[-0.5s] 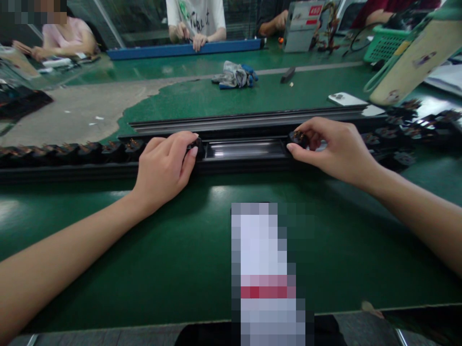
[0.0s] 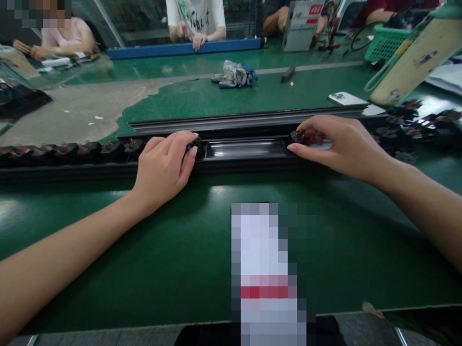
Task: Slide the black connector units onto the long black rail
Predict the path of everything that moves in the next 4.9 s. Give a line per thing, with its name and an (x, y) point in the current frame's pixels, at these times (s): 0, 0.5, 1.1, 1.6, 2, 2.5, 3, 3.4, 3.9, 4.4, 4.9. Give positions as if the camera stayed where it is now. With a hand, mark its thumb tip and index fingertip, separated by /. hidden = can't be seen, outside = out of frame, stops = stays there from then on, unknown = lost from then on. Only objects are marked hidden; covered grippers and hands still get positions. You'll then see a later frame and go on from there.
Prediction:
black connector unit: (299, 140) (300, 140) (300, 140) (302, 139) (303, 139) (304, 138) (305, 138) (306, 138) (308, 138) stops

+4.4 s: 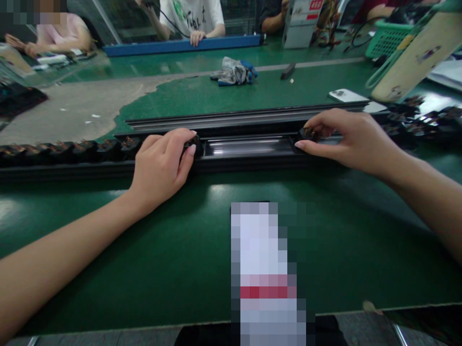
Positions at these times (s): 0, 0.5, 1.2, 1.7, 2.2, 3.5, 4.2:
black connector unit: (309, 136) (311, 135) (314, 135) (316, 135) (318, 135) (322, 134) (324, 134)
right hand: (297, 148)/(301, 139) (297, 146)/(302, 139) (305, 143)/(311, 137) (307, 142)/(313, 137) (309, 144)/(314, 136) (313, 142)/(318, 135) (313, 142)/(317, 135)

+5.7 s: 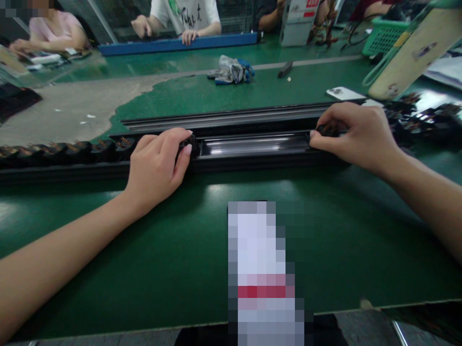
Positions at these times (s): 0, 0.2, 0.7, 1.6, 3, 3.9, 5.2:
black connector unit: (327, 132) (328, 132) (330, 131) (331, 131) (334, 130) (336, 130) (339, 129)
right hand: (312, 137)/(320, 132) (312, 138)/(320, 133) (313, 138)/(322, 132) (314, 138)/(322, 132) (317, 137)/(323, 132) (319, 136)/(324, 132) (322, 134)/(330, 130)

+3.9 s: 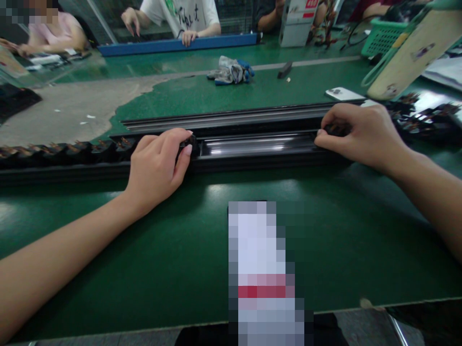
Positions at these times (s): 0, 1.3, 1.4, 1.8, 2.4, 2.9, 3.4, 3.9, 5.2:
black connector unit: (336, 130) (338, 129) (338, 129) (339, 129) (341, 128) (343, 128) (342, 128) (344, 128) (348, 128)
right hand: (319, 137)/(324, 132) (321, 134)/(330, 130) (322, 133)/(330, 131) (321, 133)/(330, 130) (322, 132)/(331, 130) (324, 136)/(331, 130) (317, 136)/(327, 125) (325, 134)/(329, 124) (330, 129)/(338, 123)

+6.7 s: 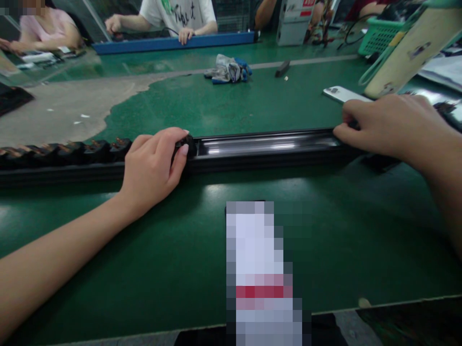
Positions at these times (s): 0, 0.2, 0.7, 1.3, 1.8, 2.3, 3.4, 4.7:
black connector unit: (352, 127) (352, 127) (354, 127) (355, 128) (357, 128) (358, 128) (361, 129) (364, 131)
right hand: (336, 130)/(350, 127) (335, 130)/(350, 127) (335, 132)/(351, 127) (338, 131)/(353, 127) (341, 132)/(354, 128) (343, 133)/(357, 130) (344, 130)/(361, 131) (345, 130)/(369, 133)

